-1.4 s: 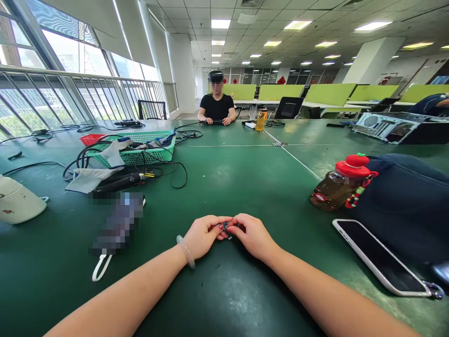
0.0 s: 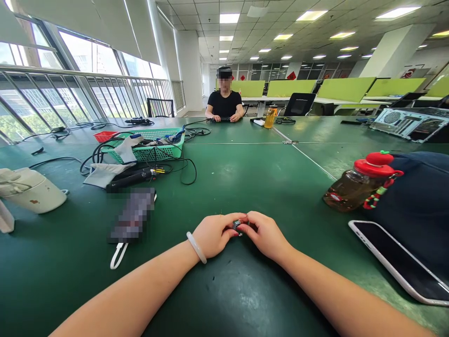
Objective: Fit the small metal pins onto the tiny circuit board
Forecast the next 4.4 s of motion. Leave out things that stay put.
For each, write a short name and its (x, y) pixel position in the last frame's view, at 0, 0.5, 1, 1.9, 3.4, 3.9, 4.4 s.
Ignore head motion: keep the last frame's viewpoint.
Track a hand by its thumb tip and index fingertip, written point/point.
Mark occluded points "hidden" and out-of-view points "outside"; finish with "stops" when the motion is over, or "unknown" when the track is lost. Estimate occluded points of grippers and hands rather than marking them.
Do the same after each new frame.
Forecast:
tiny blue circuit board: (236, 224) (235, 224) (222, 215) (226, 219) stops
left hand: (237, 232)/(246, 217) (235, 232)/(245, 217) (222, 217)/(230, 214) (229, 222)/(235, 219) stops
right hand: (239, 225)/(240, 228) (238, 227)/(238, 229) (235, 240)/(228, 226) (234, 242)/(226, 239) (239, 234)/(240, 237) (238, 231)/(240, 237) (239, 229)/(239, 234)

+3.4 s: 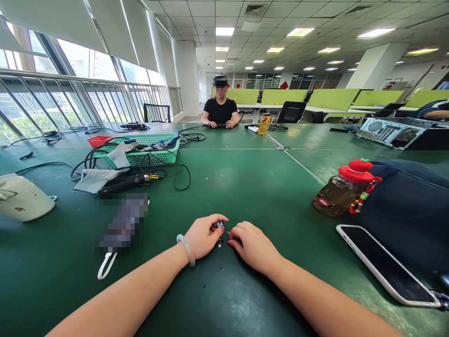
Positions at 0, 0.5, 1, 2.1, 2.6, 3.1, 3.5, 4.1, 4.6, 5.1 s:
tiny blue circuit board: (220, 225) (219, 224) (219, 225) (222, 229) (223, 231) (223, 234) (218, 224) (223, 228) stops
left hand: (223, 228)/(228, 222) (221, 228)/(228, 223) (221, 228)/(228, 224) (225, 234)/(224, 227) (228, 241)/(223, 231) (232, 246)/(225, 234) (224, 232)/(219, 225) (226, 237)/(222, 227) (229, 243)/(225, 232) (230, 240)/(224, 231)
right hand: (231, 241)/(232, 243) (230, 238)/(232, 243) (230, 236)/(231, 240) (234, 234)/(229, 238) (233, 231)/(227, 232) (232, 233)/(227, 236) (233, 235)/(231, 235) (234, 227)/(232, 232) (232, 231)/(229, 235) (234, 231)/(226, 232)

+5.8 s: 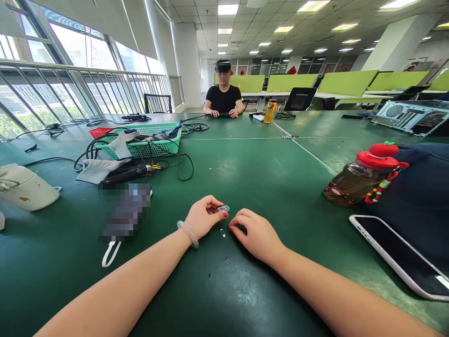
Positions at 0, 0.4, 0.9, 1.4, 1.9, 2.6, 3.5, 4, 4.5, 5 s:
small metal pin: (226, 230) (234, 218) (233, 218) hidden hidden hidden hidden hidden hidden hidden
left hand: (229, 214)/(222, 208) (234, 223)/(225, 216) (235, 225)/(224, 217) (228, 215)/(222, 210) (227, 210)/(219, 205) (231, 216)/(222, 209) stops
right hand: (233, 226)/(232, 230) (237, 218)/(237, 222) (239, 221)/(236, 220) (238, 222)/(232, 212) (225, 239)/(221, 234) (233, 233)/(228, 237) stops

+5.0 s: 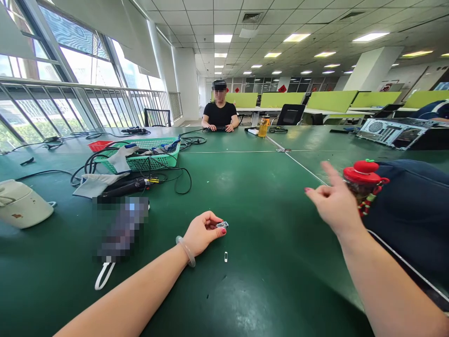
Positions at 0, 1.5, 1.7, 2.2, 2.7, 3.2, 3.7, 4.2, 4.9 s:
small metal pin: (226, 256) (227, 261) (228, 261) (228, 262) (228, 261) (231, 253) (232, 245) (232, 249) (236, 247)

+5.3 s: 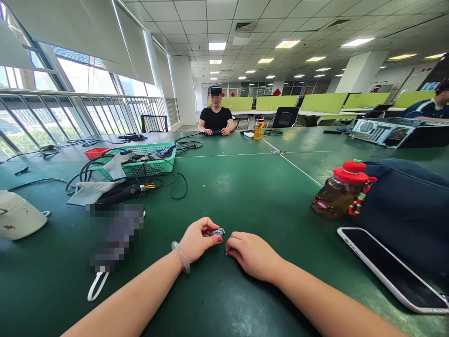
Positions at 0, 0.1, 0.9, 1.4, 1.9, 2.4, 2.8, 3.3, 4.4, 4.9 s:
right hand: (231, 251)/(230, 255) (231, 251)/(231, 255) (233, 249)/(230, 254) (231, 248)/(228, 254) (233, 249)/(225, 254) (235, 245)/(222, 248) (236, 245)/(222, 248) (234, 244)/(222, 247) (229, 257)/(224, 259) (230, 252)/(230, 257)

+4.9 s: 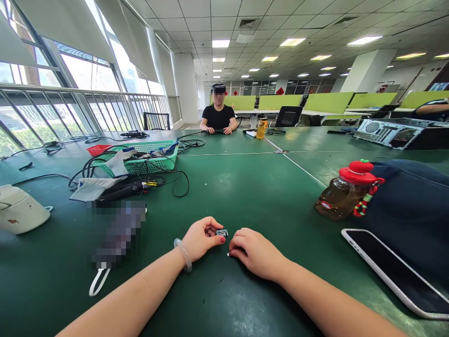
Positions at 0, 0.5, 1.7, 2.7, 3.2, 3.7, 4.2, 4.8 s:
small metal pin: (229, 254) (230, 240) hidden hidden hidden hidden hidden hidden
left hand: (227, 240)/(222, 231) (229, 245)/(221, 235) (229, 240)/(226, 232) (180, 221)/(187, 218) (168, 222)/(173, 222) (172, 218)/(175, 216) (177, 214)/(178, 216) (226, 237)/(229, 247)
right hand: (232, 251)/(232, 256) (235, 238)/(233, 243) (230, 240)/(231, 238) (230, 253)/(226, 252) (232, 252)/(225, 252) (231, 251)/(225, 253) (233, 251)/(227, 254) (229, 255)/(232, 247)

